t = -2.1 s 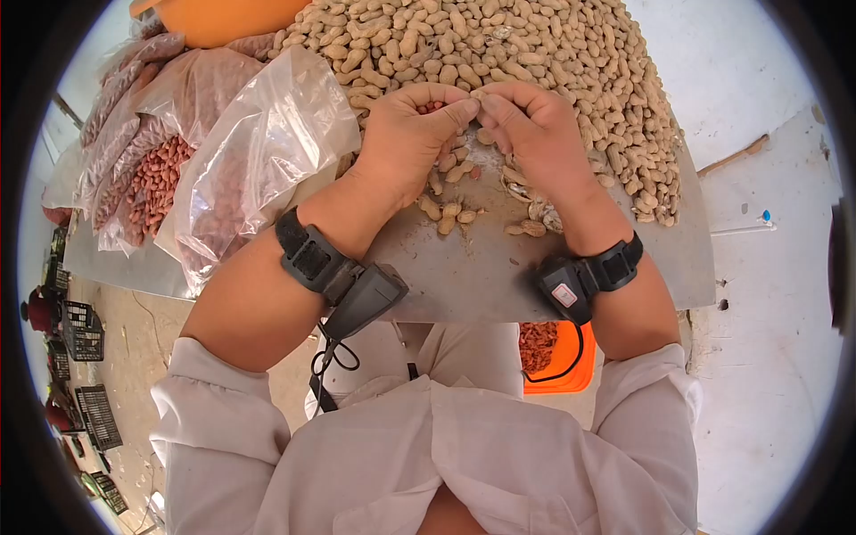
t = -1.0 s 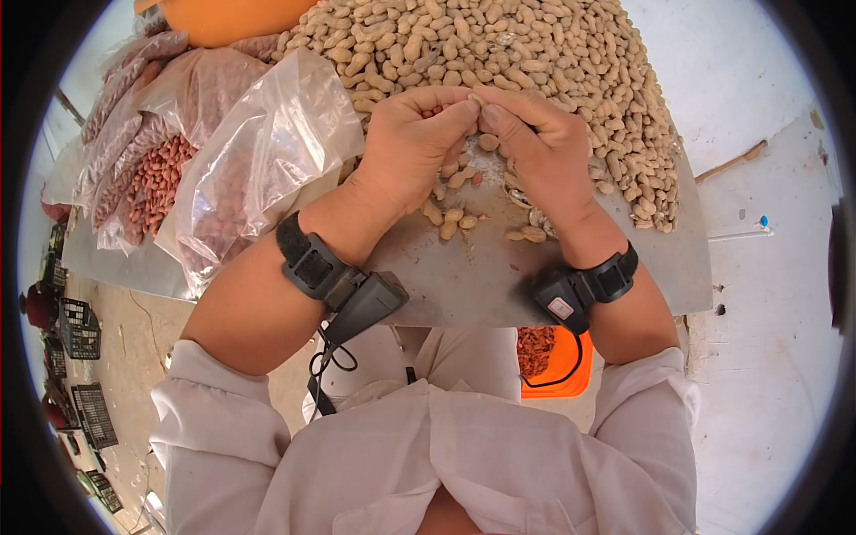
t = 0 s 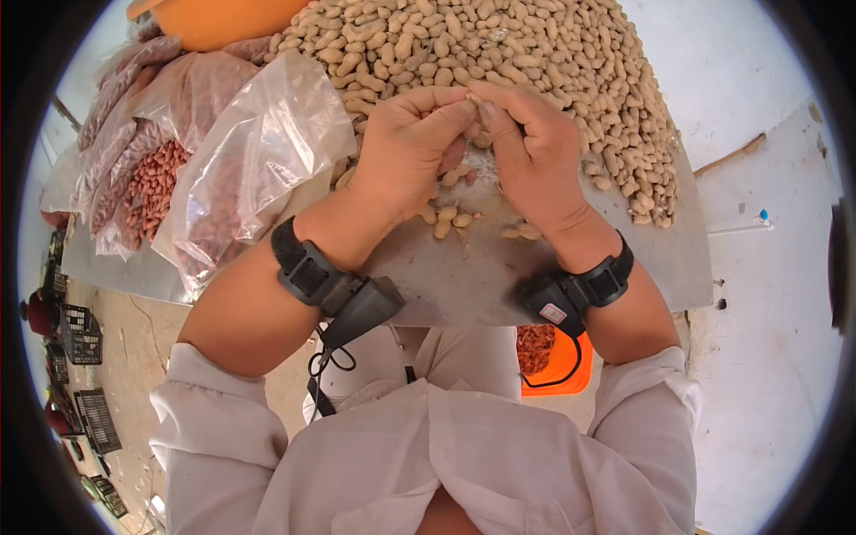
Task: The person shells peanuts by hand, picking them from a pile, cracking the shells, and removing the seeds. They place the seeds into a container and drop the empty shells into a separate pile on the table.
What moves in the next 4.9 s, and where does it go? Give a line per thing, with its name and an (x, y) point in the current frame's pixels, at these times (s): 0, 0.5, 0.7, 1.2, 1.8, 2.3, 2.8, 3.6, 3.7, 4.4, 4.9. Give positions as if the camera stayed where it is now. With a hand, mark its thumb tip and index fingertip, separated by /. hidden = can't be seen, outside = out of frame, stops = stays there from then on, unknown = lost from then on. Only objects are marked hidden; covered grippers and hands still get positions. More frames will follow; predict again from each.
peanut pod: (476, 103) (467, 104) (469, 110) (478, 102) (470, 104) (458, 104) hidden hidden hidden hidden hidden
handful of red peanut seeds: hidden hidden hidden hidden (452, 139) (445, 142) (430, 136) (431, 117) (431, 116) (429, 109) (435, 115)
left hand: (465, 106)/(479, 109) (462, 107)/(476, 107) (463, 114)/(473, 119) (463, 107)/(476, 115) (461, 105)/(468, 120) (456, 108)/(453, 123) (444, 97)/(464, 103) (474, 113)/(479, 108) (472, 111)/(477, 106) (469, 104)/(473, 96) (470, 112)/(474, 110)
right hand: (491, 107)/(480, 95) (483, 112)/(472, 99) (481, 113)/(475, 106) (491, 98)/(478, 93) (484, 102)/(473, 90) (476, 110)/(470, 98) (508, 128)/(503, 124) (497, 115)/(488, 86) (495, 118)/(486, 92) (487, 112)/(481, 107) (487, 118)/(486, 118)

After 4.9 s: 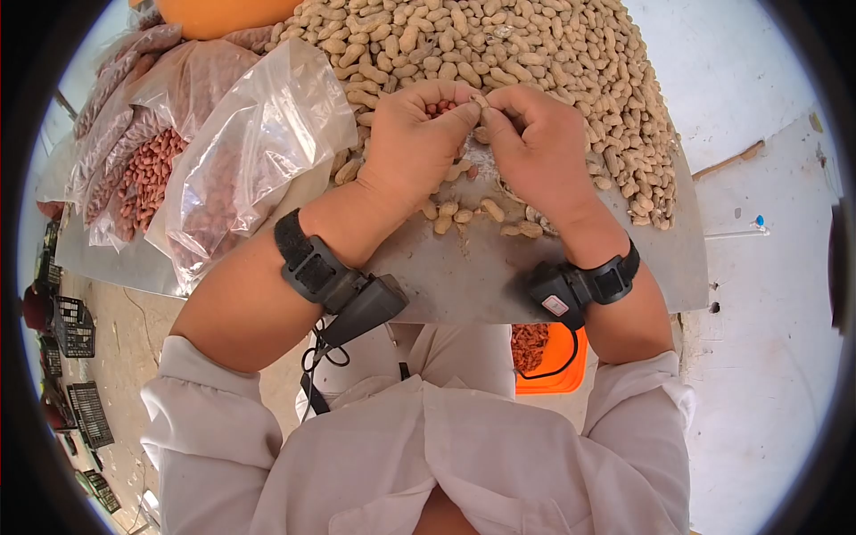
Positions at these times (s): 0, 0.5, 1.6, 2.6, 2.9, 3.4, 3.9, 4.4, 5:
handful of red peanut seeds: (440, 108) (434, 104) (444, 130) hidden hidden hidden hidden hidden hidden
peanut pod: (480, 103) (477, 96) (460, 103) hidden hidden hidden hidden hidden hidden
left hand: (476, 107)/(480, 105) (471, 98)/(479, 97) (452, 93)/(439, 113) (549, 118)/(551, 132) (337, 98)/(333, 98) (299, 123)/(305, 113) (530, 153)/(533, 131) (473, 135)/(479, 125) (430, 94)/(456, 118)
right hand: (494, 113)/(492, 113) (491, 100)/(479, 109) (476, 111)/(475, 98) (518, 146)/(515, 130) (520, 130)/(519, 117) (519, 136)/(515, 121) (494, 179)/(482, 165) (494, 167)/(492, 161) (477, 137)/(476, 129)

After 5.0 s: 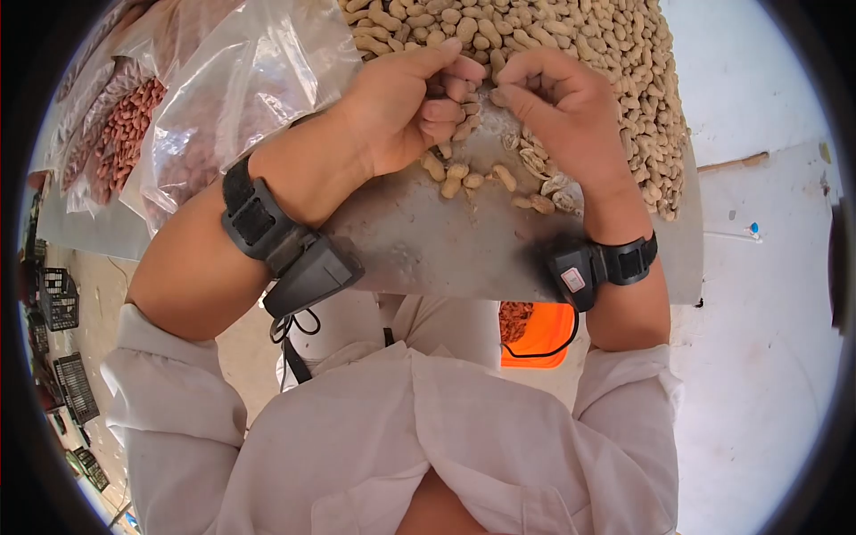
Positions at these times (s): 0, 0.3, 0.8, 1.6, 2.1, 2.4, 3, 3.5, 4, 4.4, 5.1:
peanut pod: hidden (468, 124) (496, 67) (491, 70) (486, 65) (487, 71) (489, 61) (498, 55) (494, 53) (487, 57) (486, 53)
left hand: (452, 44)/(479, 74) (455, 42)/(476, 61) (487, 73)/(492, 63) (490, 76)/(485, 77) (484, 71)/(484, 69) (484, 77)/(484, 73) (480, 67)/(489, 65) (478, 66)/(489, 67) (493, 71)/(500, 84) (486, 78)/(488, 93) (486, 74)/(479, 81)
right hand: (502, 97)/(500, 89) (485, 129)/(477, 114) (514, 73)/(501, 74) (513, 91)/(509, 84) (505, 91)/(503, 85) (500, 92)/(504, 87) (504, 81)/(501, 86) (513, 72)/(507, 69) (515, 72)/(497, 65) (507, 73)/(490, 77) (504, 69)/(495, 73)

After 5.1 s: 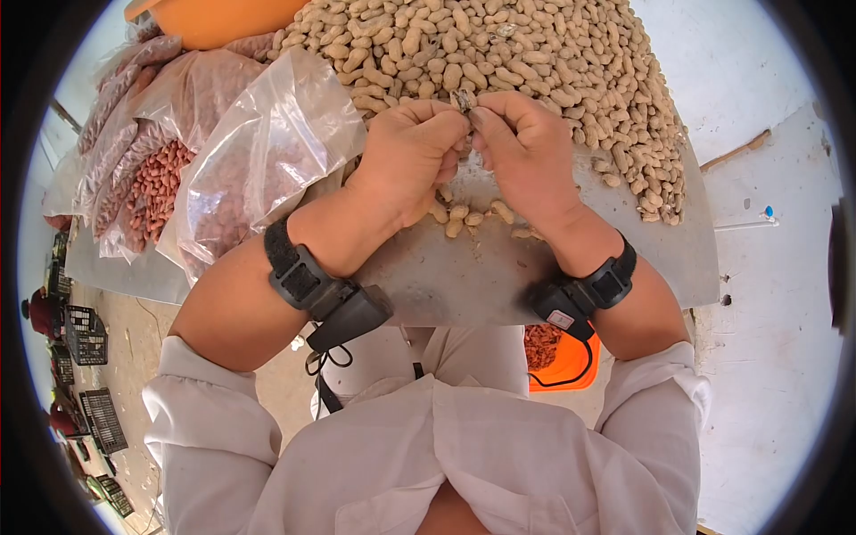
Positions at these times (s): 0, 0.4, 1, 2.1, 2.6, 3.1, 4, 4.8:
peanut pod: hidden hidden hidden hidden hidden (497, 117) (467, 107) (481, 101)
left hand: (466, 123)/(460, 130) (457, 112)/(458, 126) (445, 107)/(455, 116) (447, 104)/(463, 96) (453, 109)/(469, 104) (478, 125)/(483, 117) (467, 111)/(470, 119) (464, 111)/(475, 110)
right hand: (482, 115)/(476, 118) (483, 112)/(477, 117) (479, 121)/(475, 108) (553, 165)/(544, 162) (536, 148)/(535, 141) (504, 137)/(518, 124) (481, 122)/(492, 132) (492, 104)/(486, 136)

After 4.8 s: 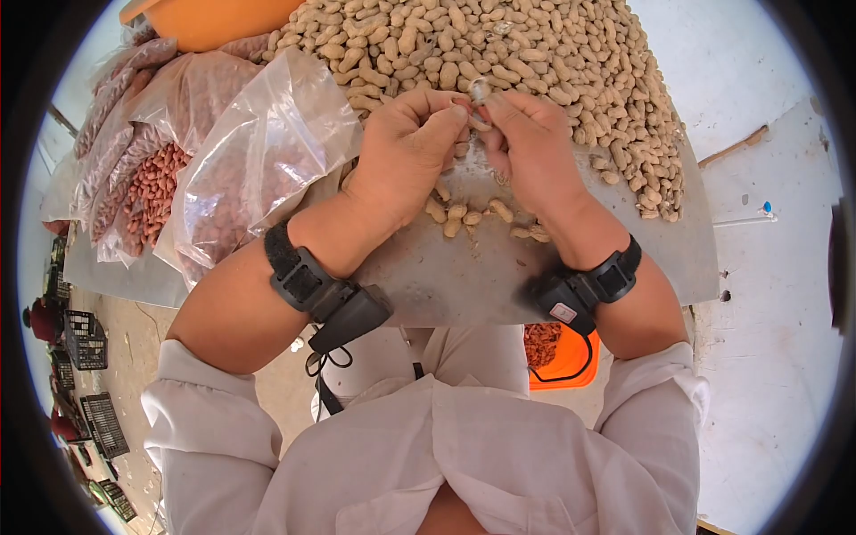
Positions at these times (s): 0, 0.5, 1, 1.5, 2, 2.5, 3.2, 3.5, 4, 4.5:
peanut pod: (477, 99) (463, 95) (438, 119) (500, 95) (561, 227) (561, 227) (561, 227) (561, 227) hidden hidden
peanut pod: hidden hidden hidden hidden hidden (550, 153) (476, 102) (471, 100) (462, 108) (461, 112)
small handful of red peanut seeds: hidden (435, 133) (430, 138) (443, 146) (424, 140) (423, 138) (421, 121) (421, 113) (423, 119) (423, 122)
left hand: (461, 109)/(472, 109) (436, 97)/(455, 106) (426, 104)/(445, 113) (458, 120)/(475, 123) (443, 113)/(467, 108) (439, 109)/(462, 106) (463, 106)/(476, 101) (467, 105)/(468, 98) (464, 113)/(460, 118) (462, 116)/(458, 121)
right hand: (489, 102)/(483, 134) (474, 109)/(479, 107) (451, 136)/(447, 107) (516, 94)/(506, 75) (569, 155)/(570, 145) (560, 165)/(552, 149) (493, 114)/(477, 91) (487, 118)/(479, 98) (482, 122)/(474, 115) (484, 123)/(473, 121)

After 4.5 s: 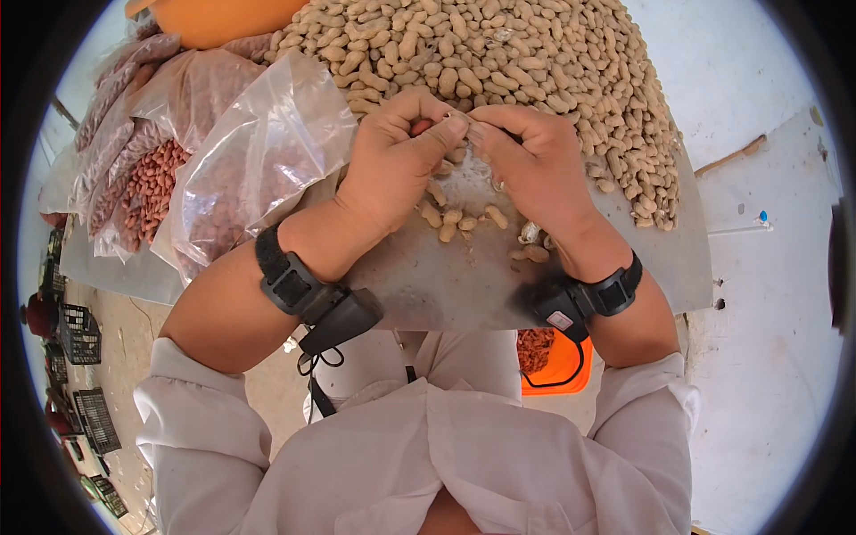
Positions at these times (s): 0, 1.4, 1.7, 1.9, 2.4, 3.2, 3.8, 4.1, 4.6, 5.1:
peanut pod: (459, 119) (451, 121) (519, 167) (527, 187) (527, 187) hidden hidden hidden hidden hidden
peanut pod: hidden hidden hidden hidden hidden (447, 200) (477, 120) (479, 111) (473, 112) (472, 106)
small handful of red peanut seeds: (421, 127) (436, 143) (423, 144) (421, 143) hidden hidden (432, 131) (429, 128) stops
left hand: (460, 122)/(456, 128) (441, 112)/(456, 124) (440, 110)/(461, 114) (438, 112)/(459, 110) (458, 130)/(474, 119) (430, 97)/(449, 98) (474, 138)/(479, 122) (471, 126)/(476, 114) (470, 127)/(475, 123) (466, 119)/(468, 121)
right hand: (481, 130)/(470, 127) (467, 134)/(464, 115) (533, 155)/(524, 146) (547, 185)/(541, 169) (522, 133)/(505, 121) (464, 197)/(449, 195) (495, 112)/(485, 108) (492, 115)/(478, 99) (479, 119)/(468, 110) (484, 109)/(466, 98)

